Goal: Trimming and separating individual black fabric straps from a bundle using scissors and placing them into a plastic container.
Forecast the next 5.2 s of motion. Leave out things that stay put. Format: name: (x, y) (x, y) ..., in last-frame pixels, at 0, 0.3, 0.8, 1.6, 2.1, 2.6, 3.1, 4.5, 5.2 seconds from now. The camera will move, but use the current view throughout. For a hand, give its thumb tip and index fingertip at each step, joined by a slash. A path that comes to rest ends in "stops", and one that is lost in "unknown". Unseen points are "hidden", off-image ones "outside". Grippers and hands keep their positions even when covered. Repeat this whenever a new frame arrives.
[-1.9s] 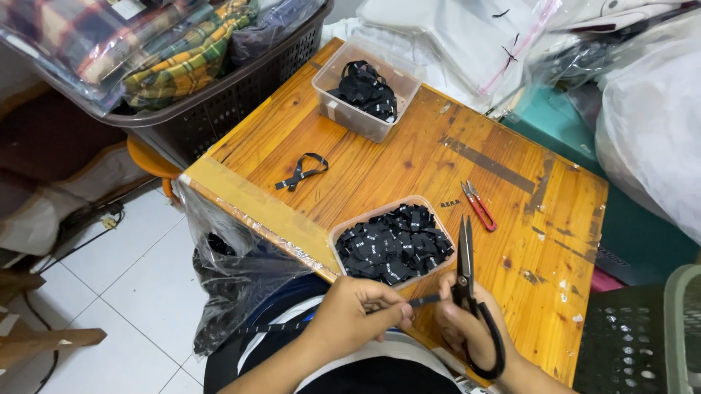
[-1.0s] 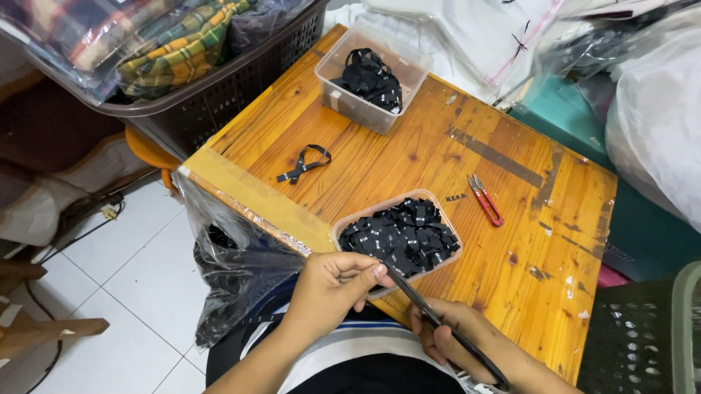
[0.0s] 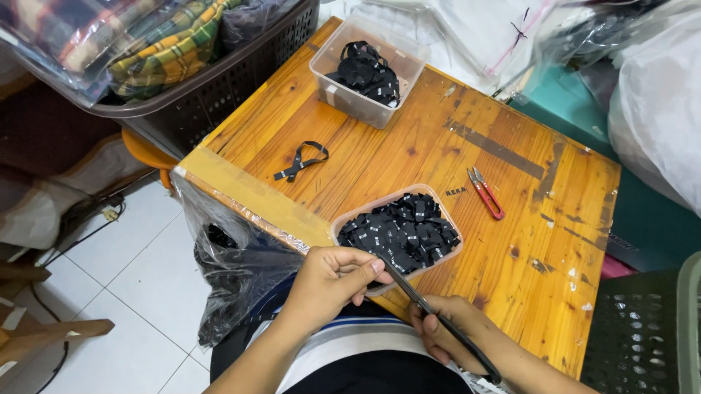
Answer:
large black scissors: (428, 311) (427, 310) (429, 291) (446, 302) (458, 294) (433, 314) (430, 311) (471, 289) (432, 310)
long black fabric strap: (382, 262) (383, 262) (373, 255) (417, 310) (406, 282) (380, 261) (384, 266) (419, 302) (384, 259)
left hand: (381, 263)/(391, 272) (383, 263)/(391, 273) (367, 251)/(377, 255) (418, 306)/(425, 324) (402, 291)/(406, 296) (374, 260)/(387, 264) (382, 267)/(394, 276) (414, 307)/(412, 314) (378, 264)/(385, 263)
right hand: (423, 315)/(423, 336) (420, 314)/(420, 332) (445, 290)/(417, 321) (416, 307)/(422, 317) (447, 283)/(448, 284) (447, 364)/(421, 331) (432, 324)/(424, 336) (439, 297)/(443, 305) (434, 358)/(417, 328)

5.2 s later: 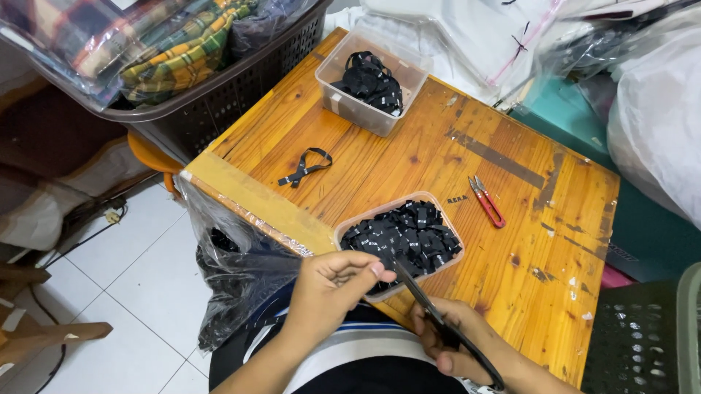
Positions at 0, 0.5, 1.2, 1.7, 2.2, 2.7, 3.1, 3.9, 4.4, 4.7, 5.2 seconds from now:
large black scissors: (434, 315) (435, 315) (431, 310) (441, 298) (450, 289) (454, 307) (469, 278) (457, 269) (459, 279) (456, 286) (449, 311)
long black fabric strap: (387, 264) (386, 261) (388, 267) (385, 270) (394, 281) (421, 312) (409, 282) (380, 272) (417, 289) (417, 298) (379, 260)
left hand: (381, 268)/(387, 268) (380, 266)/(386, 264) (386, 270)/(394, 272) (383, 270)/(390, 273) (389, 279)/(396, 283) (421, 316)/(417, 328) (401, 291)/(404, 297) (385, 271)/(387, 270) (413, 300)/(417, 303) (414, 308)/(416, 312) (373, 265)/(385, 270)
right hand: (435, 362)/(419, 333) (435, 359)/(421, 335) (431, 320)/(425, 337) (451, 317)/(414, 316) (487, 301)/(419, 311) (423, 310)/(425, 314) (446, 281)/(438, 282) (460, 281)/(428, 252) (441, 288)/(426, 289) (430, 290)/(427, 302) (455, 343)/(419, 325)

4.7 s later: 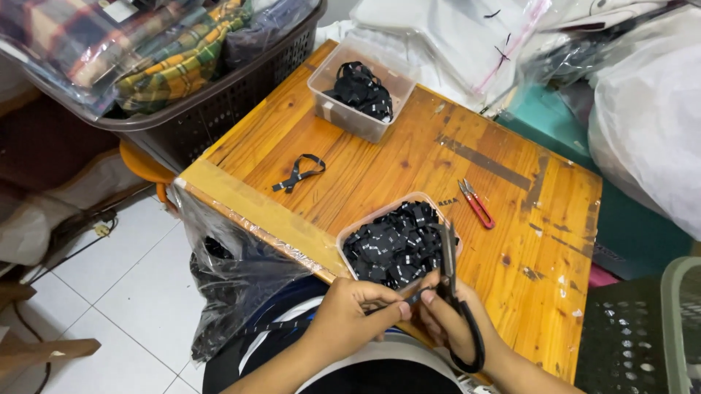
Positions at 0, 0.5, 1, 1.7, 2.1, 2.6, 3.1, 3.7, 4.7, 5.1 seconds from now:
large black scissors: (448, 287) (441, 310) (429, 314) (428, 314) (426, 313) (426, 314) (445, 307) (457, 299) (428, 313) (427, 312)
long black fabric strap: (411, 300) (372, 262) (378, 269) (381, 273) (380, 272) (380, 270) (407, 314) (415, 311) (375, 266) (380, 270)
left hand: (408, 309)/(409, 314) (366, 267)/(378, 272) (375, 270)/(388, 280) (380, 276)/(391, 283) (380, 275)/(392, 284) (380, 273)/(389, 279) (405, 316)/(406, 325) (413, 318)/(413, 320) (371, 269)/(384, 277) (378, 273)/(389, 284)
right hand: (423, 292)/(420, 304) (448, 340)/(413, 326) (438, 327)/(397, 320) (435, 325)/(396, 318) (430, 321)/(398, 325) (422, 324)/(405, 338) (418, 333)/(409, 312) (428, 308)/(429, 311) (438, 337)/(403, 325) (437, 337)/(403, 326)

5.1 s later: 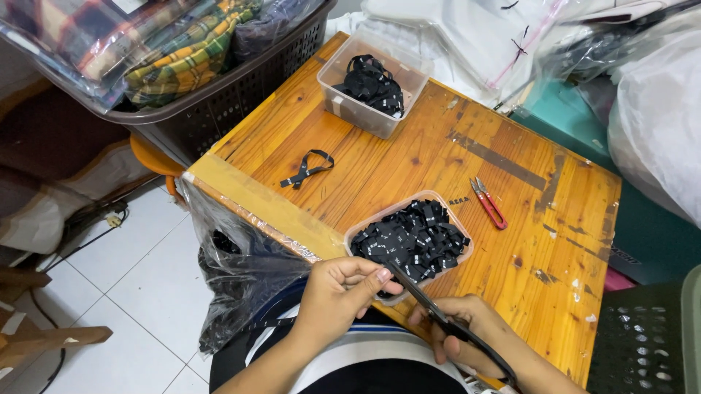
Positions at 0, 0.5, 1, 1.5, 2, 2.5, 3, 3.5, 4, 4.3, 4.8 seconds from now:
large black scissors: (437, 314) (433, 313) (434, 315) (452, 298) (452, 305) (463, 303) (445, 317) (443, 317) stops
long black fabric strap: (389, 269) (392, 272) (391, 270) (407, 292) (421, 313) (403, 286) (386, 266) (388, 267) (390, 270) stops
left hand: (387, 272)/(398, 284) (392, 273)/(400, 284) (392, 272)/(401, 284) (399, 285)/(403, 296) (420, 313)/(427, 329) (397, 289)/(406, 293) (381, 269)/(395, 271) (383, 267)/(395, 276) (392, 271)/(400, 282) stops
right hand: (447, 340)/(411, 327) (436, 322)/(412, 335) (429, 325)/(415, 337) (435, 316)/(416, 294) (424, 309)/(425, 322) (472, 354)/(434, 309) (440, 350)/(422, 331) (431, 340)/(426, 342) (425, 324)/(422, 341) (421, 324)/(423, 341) (417, 329)/(433, 347)

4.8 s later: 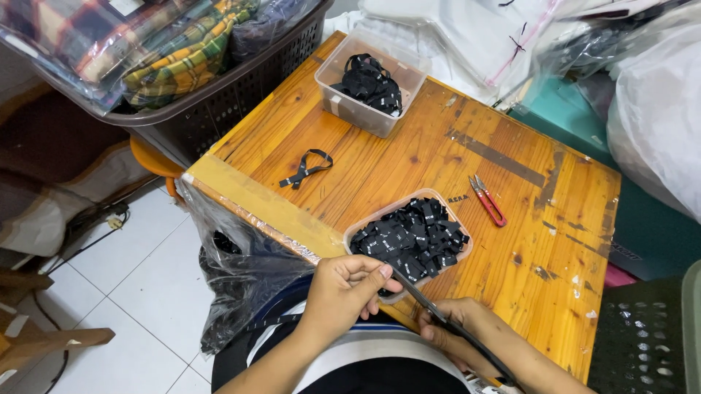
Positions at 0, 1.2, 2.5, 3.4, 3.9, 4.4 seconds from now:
large black scissors: (437, 314) (472, 289) (435, 310) (451, 308) (474, 287) (434, 313)
long black fabric strap: (390, 268) (420, 303) (389, 268) (420, 314) (420, 304) (381, 264)
left hand: (391, 269)/(400, 282) (411, 304)/(416, 311) (386, 271)/(392, 275) (418, 313)/(421, 322) (415, 309)/(416, 314) (372, 268)/(376, 265)
right hand: (415, 327)/(432, 345) (446, 305)/(445, 301) (420, 323)/(418, 338) (416, 320)/(421, 315) (449, 298)/(446, 297) (437, 366)/(409, 332)

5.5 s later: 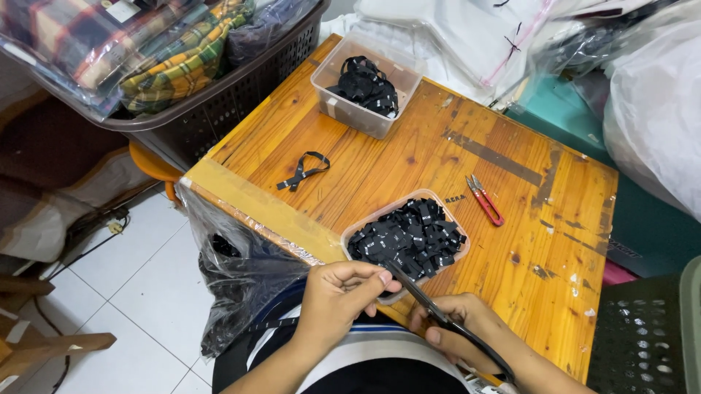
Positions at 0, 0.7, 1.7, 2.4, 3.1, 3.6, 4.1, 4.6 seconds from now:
large black scissors: (436, 313) (441, 306) (464, 311) (434, 321) (433, 316) (438, 305) (454, 296) (446, 315)
long black fabric strap: (390, 273) (385, 266) (396, 288) (387, 272) (392, 276) (385, 271) (418, 308) (380, 266)
left hand: (388, 277)/(394, 276) (380, 270)/(387, 271) (392, 288)/(400, 295) (385, 277)/(390, 275) (390, 280)/(395, 281) (386, 271)/(392, 274) (414, 309)/(419, 314) (374, 270)/(380, 268)
right hand: (419, 329)/(413, 337) (422, 321)/(412, 322) (474, 373)/(440, 329) (439, 362)/(417, 339) (429, 328)/(426, 345) (425, 318)/(419, 330) (425, 304)/(427, 308) (459, 379)/(424, 330)

